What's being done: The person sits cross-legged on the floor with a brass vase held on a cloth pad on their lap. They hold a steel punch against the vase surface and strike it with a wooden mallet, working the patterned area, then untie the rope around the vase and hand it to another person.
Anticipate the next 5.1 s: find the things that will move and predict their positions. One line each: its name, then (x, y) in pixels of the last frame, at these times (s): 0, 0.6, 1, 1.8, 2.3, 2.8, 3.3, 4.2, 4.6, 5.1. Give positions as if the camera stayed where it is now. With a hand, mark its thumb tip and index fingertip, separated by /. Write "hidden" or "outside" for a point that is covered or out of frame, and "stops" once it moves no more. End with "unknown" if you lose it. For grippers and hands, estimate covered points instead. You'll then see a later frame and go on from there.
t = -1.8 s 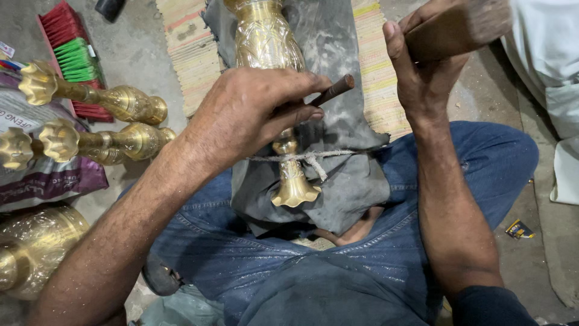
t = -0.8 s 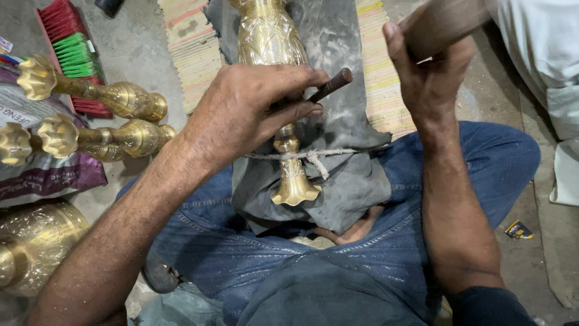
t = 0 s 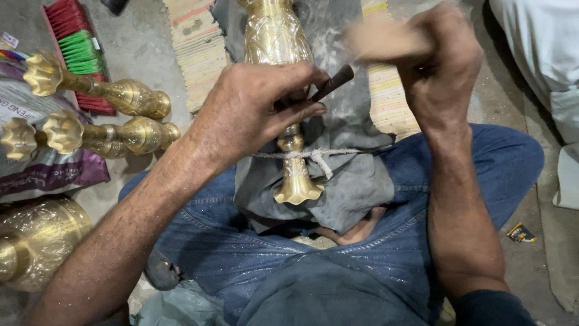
steel punch: (331, 84) (326, 84) (325, 83) (320, 80) (318, 80) (315, 77) (311, 79) (300, 74) (288, 75) (279, 80)
wooden mallet: (394, 43) (419, 36) (440, 40) (392, 41) (388, 46) (392, 36) (383, 51) (370, 42) (371, 35) (346, 44)
left hand: (321, 113)/(320, 82) (314, 113)/(319, 78) (313, 112)/(317, 75) (312, 111)/(312, 75) (310, 110)/(308, 79) (306, 109)/(306, 74) (305, 108)/(301, 79) (300, 107)/(289, 81) (288, 108)/(281, 77) (284, 103)/(269, 77)
right hand: (394, 46)/(413, 37) (405, 43)/(419, 24) (404, 39)/(415, 38) (404, 58)/(422, 39) (405, 55)/(422, 41) (417, 64)/(425, 35) (404, 64)/(421, 52) (415, 81)/(425, 65) (403, 62)/(419, 39) (392, 64)/(395, 32)

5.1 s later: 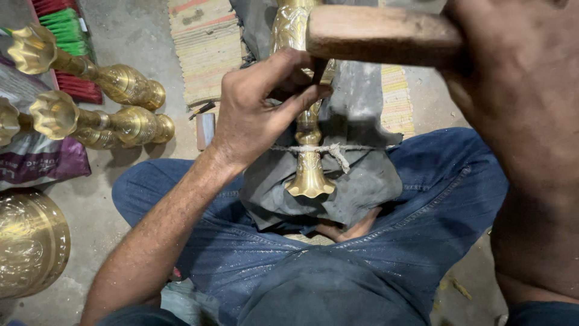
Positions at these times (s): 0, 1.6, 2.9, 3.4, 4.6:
steel punch: (319, 70) (229, 67) (329, 70) (329, 64) (327, 75)
wooden mallet: (394, 38) hidden outside (405, 23) (394, 29)
engraved brass vase: (305, 72) hidden (322, 74) stops
left hand: (321, 93)/(311, 65) (261, 79)/(250, 67) (331, 94)/(324, 59) stops

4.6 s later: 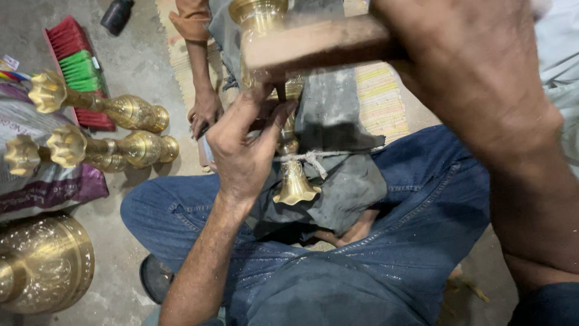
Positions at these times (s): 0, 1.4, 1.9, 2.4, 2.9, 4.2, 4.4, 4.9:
steel punch: (280, 91) (277, 95) (272, 87) (267, 90) (269, 102) (267, 91) (272, 92) hidden
wooden mallet: (330, 45) (324, 51) (313, 30) (324, 29) (313, 55) outside (292, 27) (349, 67)
left hand: (287, 107)/(271, 76) (285, 108)/(271, 82) (284, 110)/(267, 84) (280, 112)/(263, 81) (278, 115)/(260, 92) (283, 101)/(265, 76) (286, 101)/(269, 81) (286, 102)/(269, 84)
right hand: (394, 41)/(398, 14) (394, 38)/(401, 22) (385, 38)/(387, 26) (374, 52)/(389, 40) (360, 41)/(365, 13) (324, 43)/outside (365, 13)/outside (369, 11)/outside

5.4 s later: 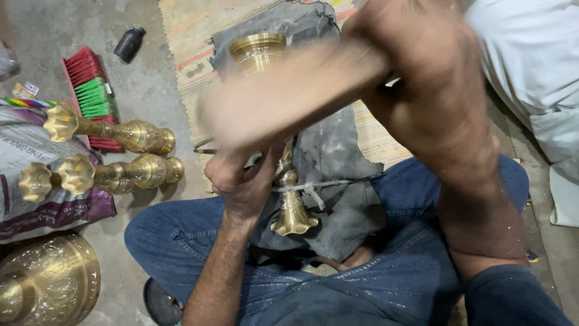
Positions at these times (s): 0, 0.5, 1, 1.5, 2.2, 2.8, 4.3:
wooden mallet: (303, 91) (299, 85) (297, 67) (297, 95) (293, 91) (305, 48) (297, 83)
left hand: (283, 139)/(269, 125) (282, 139)/(271, 126) (286, 138)/(269, 119) (283, 135)/(272, 119) (281, 136)/(269, 120) (281, 133)/(266, 113) (282, 138)/(272, 114)
right hand: (363, 65)/(363, 48) (353, 75)/(353, 48) (339, 74)/(348, 42) (350, 72)/(344, 51) (345, 68)/(353, 29) (365, 64)/(361, 38) (362, 72)/(356, 55)

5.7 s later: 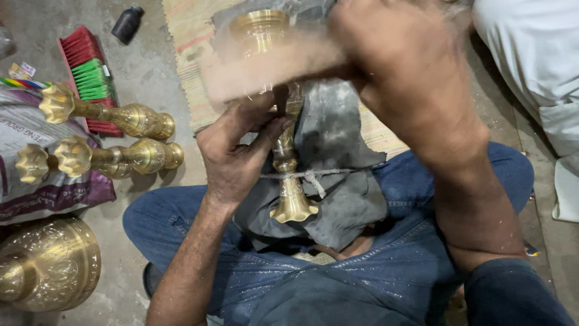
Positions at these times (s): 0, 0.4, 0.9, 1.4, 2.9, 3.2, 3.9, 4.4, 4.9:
steel punch: (280, 100) (281, 99) (283, 102) (283, 107) (278, 98) (281, 103) (254, 103) (269, 115) (265, 106)
wooden mallet: (285, 65) (331, 27) (284, 72) (293, 68) (286, 57) (306, 62) (309, 46) (321, 59) (338, 30)
left hand: (282, 123)/(272, 94) (283, 123)/(275, 99) (284, 123)/(274, 95) (283, 125)/(276, 100) (281, 120)/(272, 94) (283, 119)/(274, 96) (268, 123)/(253, 98) (276, 135)/(263, 110) (270, 131)/(254, 101)
right hand: (342, 62)/(348, 35) (348, 48)/(348, 25) (340, 60)/(340, 27) (344, 56)/(349, 35) (361, 46)/(356, 24) (362, 50)/(365, 32) (375, 53)/(362, 30) (348, 58)/(351, 25) (360, 66)/(360, 39)

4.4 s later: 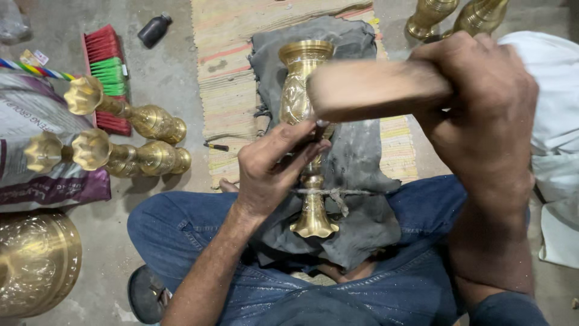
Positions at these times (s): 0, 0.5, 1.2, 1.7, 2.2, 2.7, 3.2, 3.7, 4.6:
steel punch: (319, 131) (318, 123) (320, 133) (325, 129) (322, 129) (319, 134) (325, 133) (328, 132) (347, 130)
wooden mallet: (385, 89) (403, 66) (387, 116) (506, 106) (459, 103) (397, 120) (400, 120) (437, 114) (517, 137)
left hand: (321, 150)/(316, 126) (318, 146)/(309, 117) (320, 150)/(324, 121) (325, 149)/(327, 118) (323, 147)/(325, 116) (323, 148)/(325, 117) (323, 149)/(327, 122) (322, 147)/(328, 119) (337, 145)/(343, 119)
right hand: (409, 91)/(421, 64) (415, 99)/(425, 77) (412, 132)/(424, 110) (422, 119)/(443, 115) (418, 124)/(439, 111) (421, 128)/(444, 127) (425, 137)/(436, 125) (423, 136)/(443, 130) (441, 124)/(459, 122)

